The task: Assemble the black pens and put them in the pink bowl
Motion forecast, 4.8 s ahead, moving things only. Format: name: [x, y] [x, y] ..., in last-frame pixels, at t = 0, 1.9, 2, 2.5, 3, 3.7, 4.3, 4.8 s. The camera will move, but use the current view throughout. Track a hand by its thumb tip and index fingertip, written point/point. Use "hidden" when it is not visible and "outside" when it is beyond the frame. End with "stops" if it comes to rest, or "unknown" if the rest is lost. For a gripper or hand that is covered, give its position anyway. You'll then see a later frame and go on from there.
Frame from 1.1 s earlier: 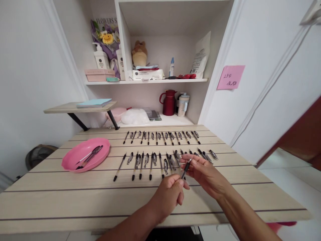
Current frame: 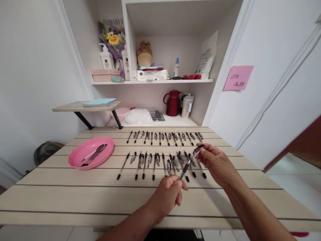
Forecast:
black pen with clear barrel: [185, 169] [94, 151] [95, 152] [99, 153] hidden hidden hidden hidden
clear and black pen cap: [198, 150] [99, 145] [100, 147] [102, 146] hidden hidden hidden hidden
black pen with clear barrel: [212, 164] [212, 164] [212, 164] [197, 159] [175, 168] [190, 175] stops
small silver pen tip: hidden hidden hidden hidden hidden [207, 160] [199, 165] [200, 164]
left hand: [181, 182]/[186, 191] [95, 153]/[93, 156] [98, 152]/[94, 154] [175, 171]/[176, 168] [179, 171]/[181, 173] [186, 185]/[190, 194] stops

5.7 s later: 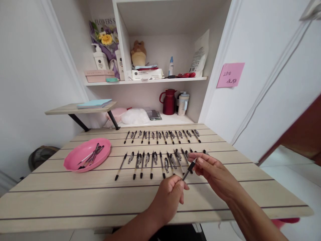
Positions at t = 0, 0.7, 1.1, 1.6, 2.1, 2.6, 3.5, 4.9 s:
black pen with clear barrel: [188, 172] [187, 172] [186, 173] [184, 171] [180, 169] [179, 164] [174, 153] [168, 156]
clear and black pen cap: [207, 155] [207, 155] [207, 155] [207, 155] [207, 155] [207, 151] [185, 138] [174, 148]
small silver pen tip: [195, 160] [195, 161] [193, 162] [190, 160] [185, 158] [185, 152] [179, 146] hidden
left hand: [183, 182]/[188, 191] [183, 183]/[187, 192] [182, 183]/[186, 191] [179, 182]/[184, 190] [177, 180]/[181, 188] [174, 174]/[180, 178] [171, 164]/[175, 166] [166, 163]/[171, 165]
right hand: [195, 160]/[191, 159] [194, 161]/[191, 160] [193, 162]/[193, 163] [190, 162]/[187, 160] [185, 159]/[182, 160] [204, 152]/[206, 151] [186, 137]/[184, 136] [184, 141]/[180, 141]

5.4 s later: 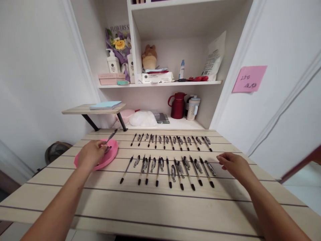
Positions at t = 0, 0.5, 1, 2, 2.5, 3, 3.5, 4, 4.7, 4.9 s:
black pen with clear barrel: [108, 140] [99, 156] [100, 156] [102, 156] hidden hidden hidden hidden hidden hidden
clear and black pen cap: [113, 133] [104, 149] [105, 149] [107, 149] hidden hidden hidden hidden hidden hidden
black pen with clear barrel: [207, 173] [207, 173] [207, 173] [207, 173] [196, 162] [179, 157] [181, 157] stops
left hand: [107, 145]/[106, 144] [98, 160]/[97, 160] [109, 152]/[109, 151] [170, 185]/[174, 182] [189, 172]/[190, 167] [179, 165]/[182, 171] [178, 167]/[181, 174] [178, 168]/[181, 174] [181, 168]/[183, 176] [181, 169]/[183, 176]

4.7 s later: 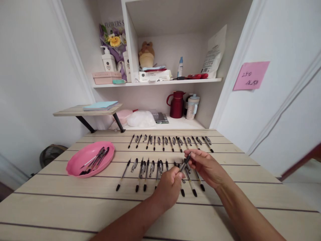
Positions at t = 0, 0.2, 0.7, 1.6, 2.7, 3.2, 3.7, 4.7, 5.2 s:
black pen with clear barrel: [183, 165] [183, 166] [183, 165] [183, 167] [183, 165] [185, 168] [184, 167] [174, 158] [98, 150]
clear and black pen cap: [211, 170] [211, 170] [211, 170] [211, 170] [211, 170] [204, 148] [195, 153] [182, 150] [102, 143]
left hand: [181, 173]/[184, 182] [181, 174]/[184, 182] [181, 174]/[184, 182] [180, 175]/[184, 182] [179, 175]/[183, 182] [180, 178]/[185, 185] [180, 178]/[184, 185] [172, 165]/[175, 169] [96, 157]/[96, 161]
right hand: [191, 154]/[187, 153] [191, 152]/[187, 154] [190, 154]/[188, 155] [190, 156]/[189, 157] [207, 154]/[210, 157] [203, 149]/[203, 149] [194, 153]/[194, 150] [204, 147]/[198, 146] [218, 145]/[215, 148]

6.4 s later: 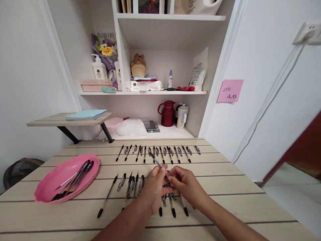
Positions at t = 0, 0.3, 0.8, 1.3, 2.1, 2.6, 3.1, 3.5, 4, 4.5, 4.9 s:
black pen with clear barrel: [157, 163] [156, 171] [164, 172] [169, 177] [169, 175] [171, 176] [171, 177] [172, 177] [171, 176] [170, 177] [169, 174]
small silver pen tip: hidden hidden hidden [179, 154] [174, 162] [177, 162] [177, 162] [177, 164] [176, 162] [175, 165] [174, 162]
left hand: [166, 167]/[167, 167] [160, 174]/[162, 179] [165, 184]/[169, 189] [169, 190]/[173, 196] [168, 188]/[172, 195] [171, 189]/[176, 196] [172, 190]/[176, 196] [172, 190]/[176, 197] [171, 190]/[174, 196] [170, 189]/[173, 196] [168, 187]/[172, 194]
right hand: [169, 178]/[170, 182] [197, 151]/[198, 151] [202, 154]/[202, 151] [179, 153]/[179, 151] [174, 162]/[174, 156] [177, 161]/[173, 159] [179, 161]/[173, 160] [177, 163]/[177, 165] [177, 162]/[172, 161] [175, 163]/[173, 163] [179, 150]/[176, 154]

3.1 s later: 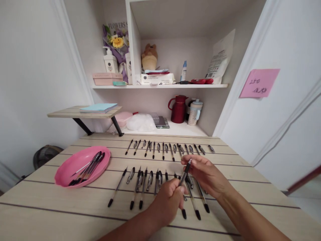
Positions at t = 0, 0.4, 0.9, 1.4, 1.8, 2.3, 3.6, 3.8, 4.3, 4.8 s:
black pen with clear barrel: [184, 176] [184, 177] [183, 175] [182, 176] [180, 173] [178, 172] [180, 176] [179, 176] [142, 148] [95, 159]
clear and black pen cap: [211, 149] [211, 149] [211, 149] [211, 149] [211, 149] [212, 146] [186, 161] [185, 161] [151, 140] [99, 152]
left hand: [183, 190]/[188, 197] [184, 190]/[187, 197] [182, 189]/[186, 196] [180, 188]/[184, 195] [179, 186]/[183, 193] [177, 185]/[181, 191] [179, 186]/[184, 193] [178, 186]/[184, 192] [138, 154]/[140, 153] [94, 160]/[92, 168]
right hand: [192, 160]/[186, 158] [190, 162]/[190, 164] [190, 161]/[184, 160] [188, 162]/[186, 161] [192, 148]/[188, 152] [208, 147]/[210, 148] [184, 164]/[181, 161] [183, 164]/[180, 161] [212, 148]/[210, 151] [199, 158]/[203, 163]

